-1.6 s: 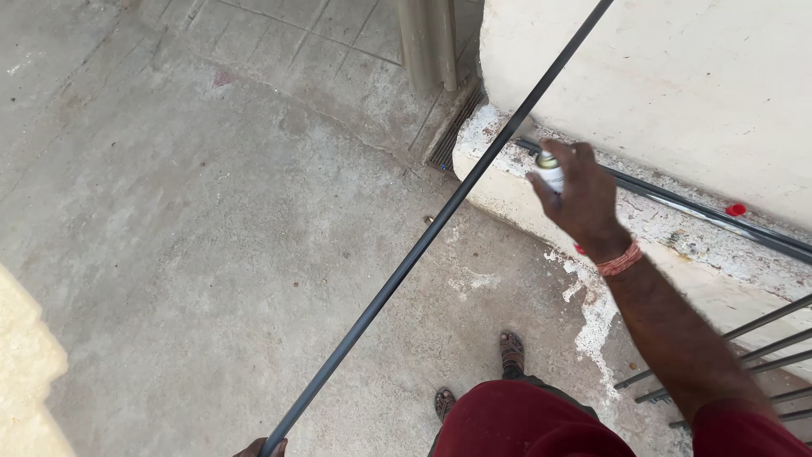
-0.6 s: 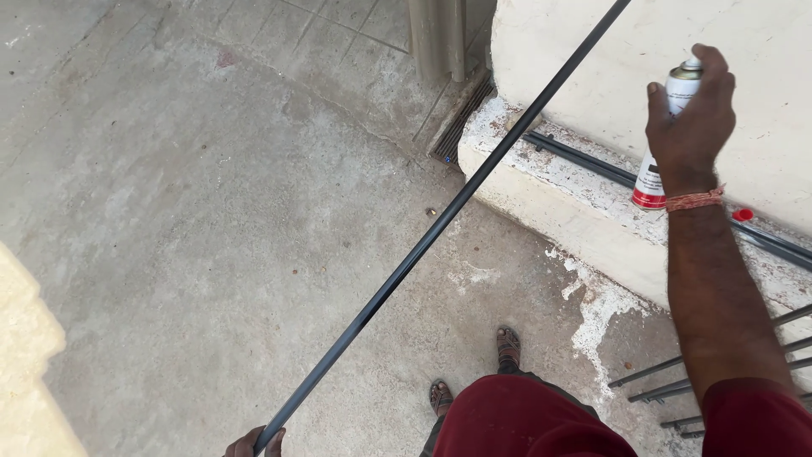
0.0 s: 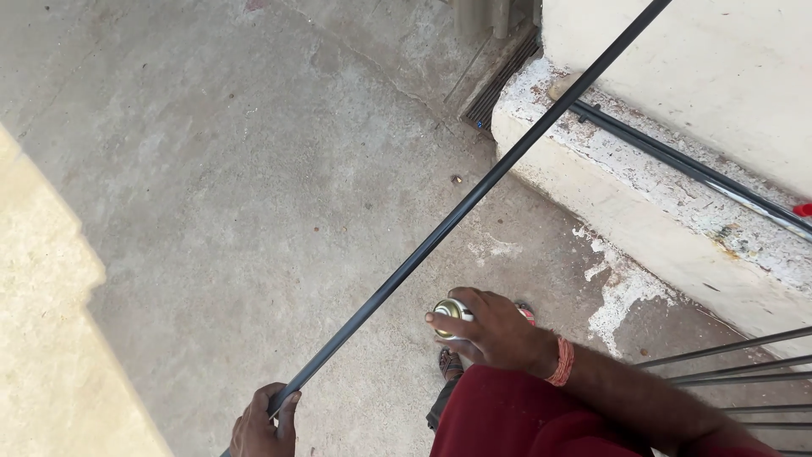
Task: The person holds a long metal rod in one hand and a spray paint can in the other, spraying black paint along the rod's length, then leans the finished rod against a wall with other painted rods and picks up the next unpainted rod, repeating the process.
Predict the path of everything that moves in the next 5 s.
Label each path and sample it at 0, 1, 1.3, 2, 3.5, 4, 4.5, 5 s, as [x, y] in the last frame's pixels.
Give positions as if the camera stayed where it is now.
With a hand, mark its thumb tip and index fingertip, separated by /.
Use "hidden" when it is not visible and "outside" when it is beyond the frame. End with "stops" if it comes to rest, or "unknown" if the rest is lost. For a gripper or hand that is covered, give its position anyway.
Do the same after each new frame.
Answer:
white and red spray paint can: [464, 322] [553, 226] [492, 306] [512, 258] outside outside outside outside
long dark metal rod: [472, 199] [479, 183] [487, 181] [478, 180] [709, 271] outside outside outside
left hand: [295, 396]/[281, 395] [293, 381]/[293, 389] [304, 376]/[307, 380] [319, 363]/[315, 371] [746, 261]/[748, 249] outside outside outside
right hand: [441, 338]/[433, 309] [515, 227]/[532, 199] [462, 321]/[457, 293] [484, 260]/[491, 231] outside outside outside outside

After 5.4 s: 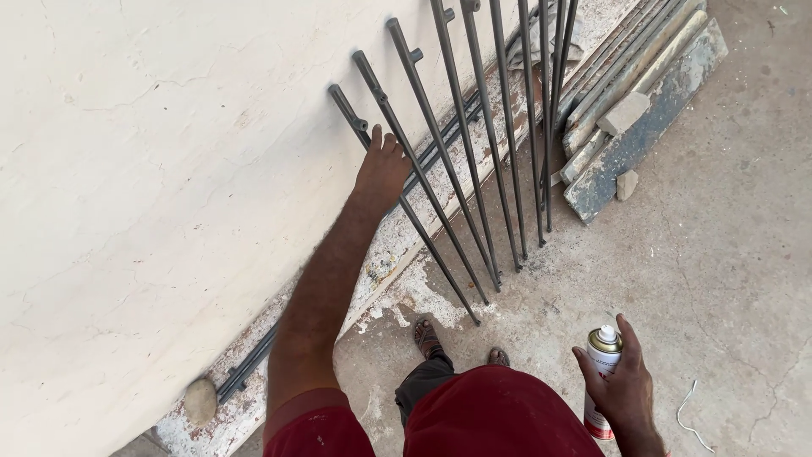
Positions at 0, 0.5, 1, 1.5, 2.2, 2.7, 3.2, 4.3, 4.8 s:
white and red spray paint can: [601, 382] [584, 394] [577, 417] [562, 413] [544, 399] [531, 425] outside outside outside
long dark metal rod: [403, 193] [403, 193] [343, 227] [340, 248] [338, 317] [321, 413] outside outside outside
left hand: [397, 170]/[396, 164] [389, 317]/[382, 320] [338, 282]/[323, 274] [337, 291]/[327, 287] [330, 388]/[320, 390] unknown
right hand: [576, 355]/[625, 318] [549, 379]/[575, 331] [553, 416]/[572, 371] [539, 412]/[557, 366] [521, 405]/[528, 353] [502, 425]/[499, 369] outside outside outside

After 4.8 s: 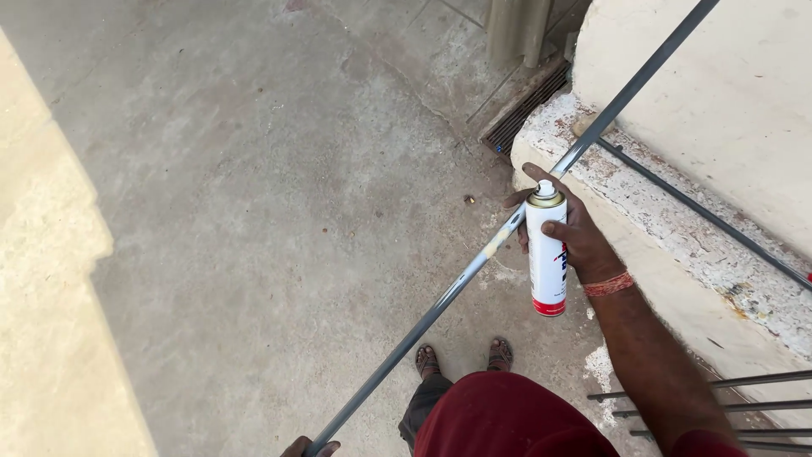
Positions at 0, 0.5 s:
white and red spray paint can: [547, 250] [548, 340]
long dark metal rod: [522, 208] [492, 210]
right hand: [545, 226]/[526, 169] [587, 284]/[583, 252]

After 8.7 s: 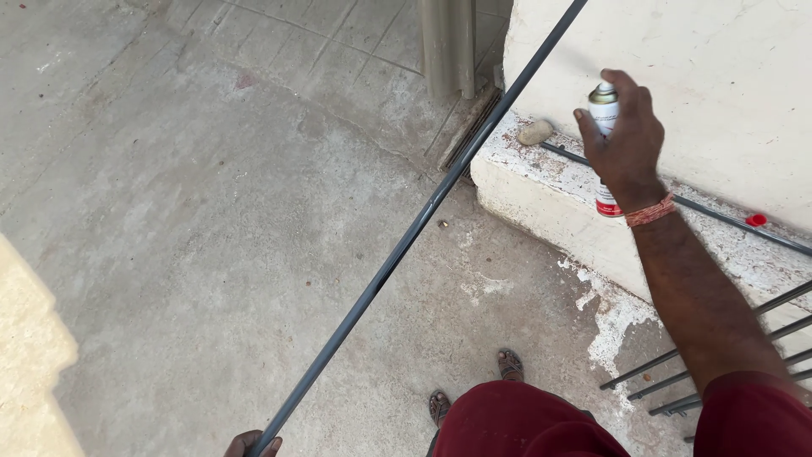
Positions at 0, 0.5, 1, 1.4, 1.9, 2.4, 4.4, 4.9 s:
white and red spray paint can: [608, 150] [479, 277] [607, 147] [459, 294] [616, 140] [469, 287] [552, 173] [519, 218]
right hand: [577, 111]/[611, 80] [453, 304]/[436, 271] [579, 109]/[611, 77] [431, 319]/[415, 283] [582, 100]/[618, 65] [442, 313]/[427, 279] [520, 161]/[539, 129] [488, 220]/[493, 191]

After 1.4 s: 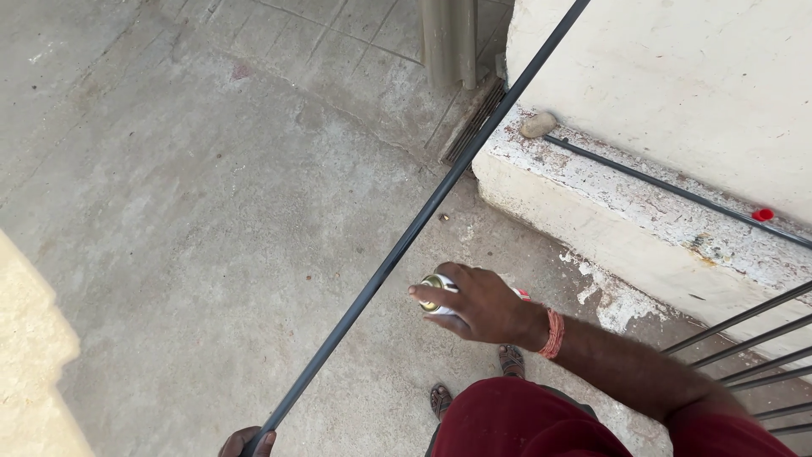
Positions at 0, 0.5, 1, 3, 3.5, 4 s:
white and red spray paint can: [457, 298] [616, 140] [467, 292] [551, 175] [517, 219] [555, 172]
left hand: [268, 429]/[257, 433] [268, 433]/[255, 439] [263, 437]/[245, 444] [277, 449]/[263, 454] [284, 431]/[277, 433] [283, 417]/[280, 419]
right hand: [429, 323]/[412, 288] [582, 99]/[619, 64] [440, 318]/[425, 284] [518, 162]/[538, 130] [486, 222]/[491, 193] [522, 163]/[542, 129]

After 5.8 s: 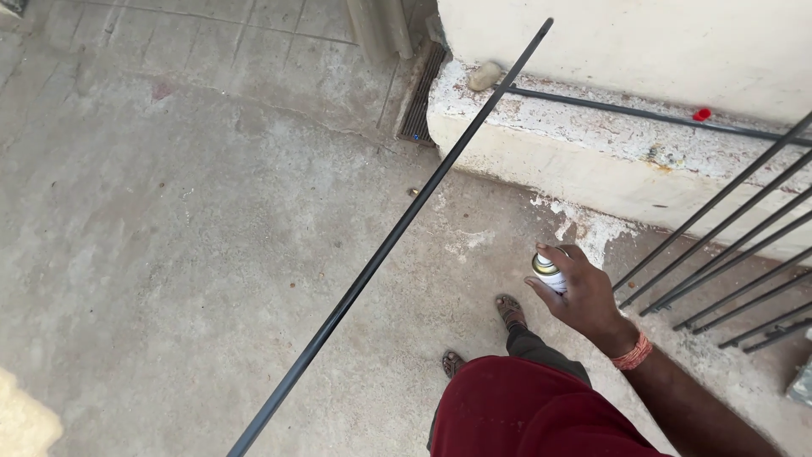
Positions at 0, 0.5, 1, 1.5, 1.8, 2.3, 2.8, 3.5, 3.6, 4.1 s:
white and red spray paint can: [558, 282] [632, 316] [797, 365] [771, 415] [761, 387] [727, 395] [742, 369] [739, 364] stops
long dark metal rod: hidden [379, 277] [551, 169] [677, 141] [699, 146] [708, 147] [710, 144] [754, 120] stops
right hand: [525, 285]/[539, 246] [598, 309]/[626, 269] [764, 334]/outside [774, 380]/outside [769, 360]/outside [747, 374]/outside [753, 347]/outside [750, 340]/outside [750, 339]/outside [744, 335]/outside

